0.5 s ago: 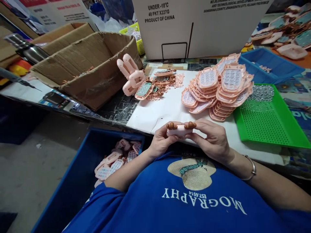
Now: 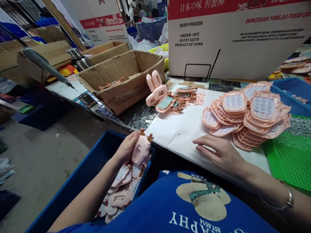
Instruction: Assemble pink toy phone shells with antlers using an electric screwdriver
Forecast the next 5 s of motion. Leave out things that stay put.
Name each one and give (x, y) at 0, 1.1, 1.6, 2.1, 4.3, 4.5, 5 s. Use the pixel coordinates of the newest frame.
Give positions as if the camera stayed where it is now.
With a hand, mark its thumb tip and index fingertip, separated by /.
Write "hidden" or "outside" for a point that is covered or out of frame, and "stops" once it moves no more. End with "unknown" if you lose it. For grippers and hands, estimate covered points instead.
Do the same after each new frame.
pink phone back shell with antlers: (165, 104) (171, 105) (243, 132) (268, 100) (218, 143) (216, 143) (216, 173)
left hand: (141, 134)/(144, 135) (168, 112)/(164, 110) (228, 146)/(223, 141) (216, 141)/(215, 139) unknown
right hand: (197, 146)/(193, 145) (196, 134)/(193, 127) (254, 133)/(250, 111) (255, 101)/(283, 90) (209, 158)/(220, 134) (208, 159)/(220, 135) (221, 164)/(217, 156)

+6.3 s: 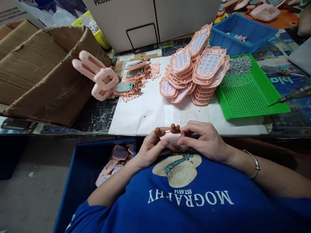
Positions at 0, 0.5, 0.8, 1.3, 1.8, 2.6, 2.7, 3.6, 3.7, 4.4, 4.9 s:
pink phone back shell with antlers: (173, 138) (176, 137) (173, 120) (174, 118) (172, 118) (167, 123) (169, 122) (175, 126) (174, 126) (171, 117) (167, 122)
left hand: (167, 141)/(173, 129) (168, 135)/(172, 124) (164, 116)/(167, 109) (169, 127)/(168, 102) (167, 123)/(165, 103) (164, 126)/(164, 113) (167, 127)/(168, 114) (171, 129)/(169, 119) (172, 132)/(167, 120) (162, 115)/(158, 115) (167, 118)/(160, 105)
right hand: (177, 139)/(179, 138) (176, 130)/(174, 125) (171, 136)/(176, 108) (174, 132)/(177, 105) (172, 128)/(176, 105) (171, 120)/(169, 112) (173, 119)/(172, 116) (174, 123)/(174, 118) (174, 125)/(172, 120) (175, 127)/(177, 107) (171, 129)/(170, 109)

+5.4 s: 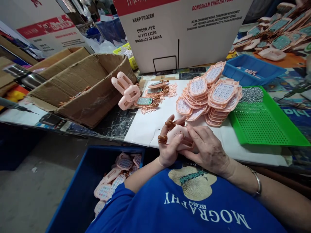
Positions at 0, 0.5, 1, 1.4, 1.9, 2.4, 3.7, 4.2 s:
pink phone back shell with antlers: (180, 138) (188, 149) (195, 158) (226, 153) (228, 145) stops
grey electric screwdriver: (302, 87) (302, 87) (302, 87) outside outside outside outside outside
left hand: (181, 135)/(173, 117) (187, 142)/(184, 118) (200, 148)/(209, 148) (237, 147)/(238, 143) (238, 134)/(235, 134) (238, 132)/(234, 132) (235, 132)/(230, 132) (235, 132)/(230, 132)
right hand: (181, 147)/(185, 127) (194, 141)/(190, 139) unknown

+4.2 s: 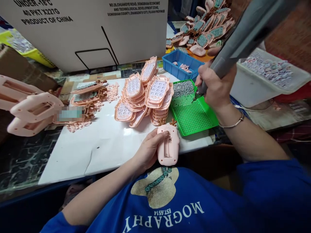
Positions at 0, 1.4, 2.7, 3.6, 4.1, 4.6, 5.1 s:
pink phone back shell with antlers: (168, 144) (168, 147) (160, 145) (159, 141) stops
grey electric screwdriver: (241, 39) (192, 75) (230, 48) (216, 116) (215, 116) (229, 99) (233, 47)
left hand: (171, 132)/(170, 131) (173, 136)/(171, 131) (165, 149)/(168, 137) (162, 140)/(165, 130) (162, 139)/(165, 131) (165, 140)/(165, 129) (163, 138)/(165, 131)
right hand: (199, 67)/(212, 56) (156, 114)/(160, 96) (196, 70)/(205, 64) (171, 148)/(173, 119) (171, 148)/(173, 121) (168, 155)/(168, 135) (196, 68)/(208, 63)

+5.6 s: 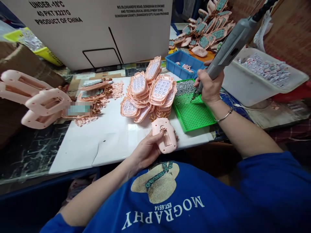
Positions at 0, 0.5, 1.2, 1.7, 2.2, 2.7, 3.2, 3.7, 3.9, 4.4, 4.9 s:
pink phone back shell with antlers: (164, 135) (164, 135) (164, 136) (163, 137) (141, 141) (123, 150) (103, 169) hidden hidden hidden hidden
pink phone back shell with antlers: (48, 103) (48, 103) (48, 103) (48, 103) (48, 103) (48, 103) (48, 103) (48, 103) (51, 107) (57, 100) (141, 102)
grey electric screwdriver: (227, 50) (221, 88) (194, 118) (199, 102) (222, 0) stops
right hand: (197, 69)/(203, 65) (188, 99)/(194, 85) (158, 151)/(159, 124) (160, 144)/(158, 119) (150, 150)/(145, 143) (132, 130)/(123, 129) (101, 176)/(96, 168) (115, 158)/(109, 158) (116, 158)/(110, 159) (107, 136)/(106, 124) (109, 106)/(121, 90)

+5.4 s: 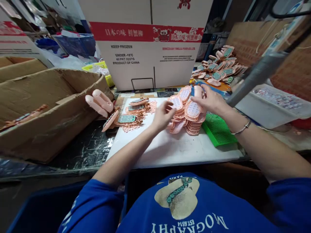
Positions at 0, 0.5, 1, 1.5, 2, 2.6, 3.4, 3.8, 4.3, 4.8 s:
pink phone back shell with antlers: (198, 95) (199, 95) (199, 96) (192, 102) (193, 106) (188, 133) (189, 164) (179, 150) (184, 163) (203, 154)
grey electric screwdriver: (255, 76) (255, 76) (255, 76) (255, 76) (255, 76) (255, 76) (255, 76) (255, 76) (255, 76) (269, 87)

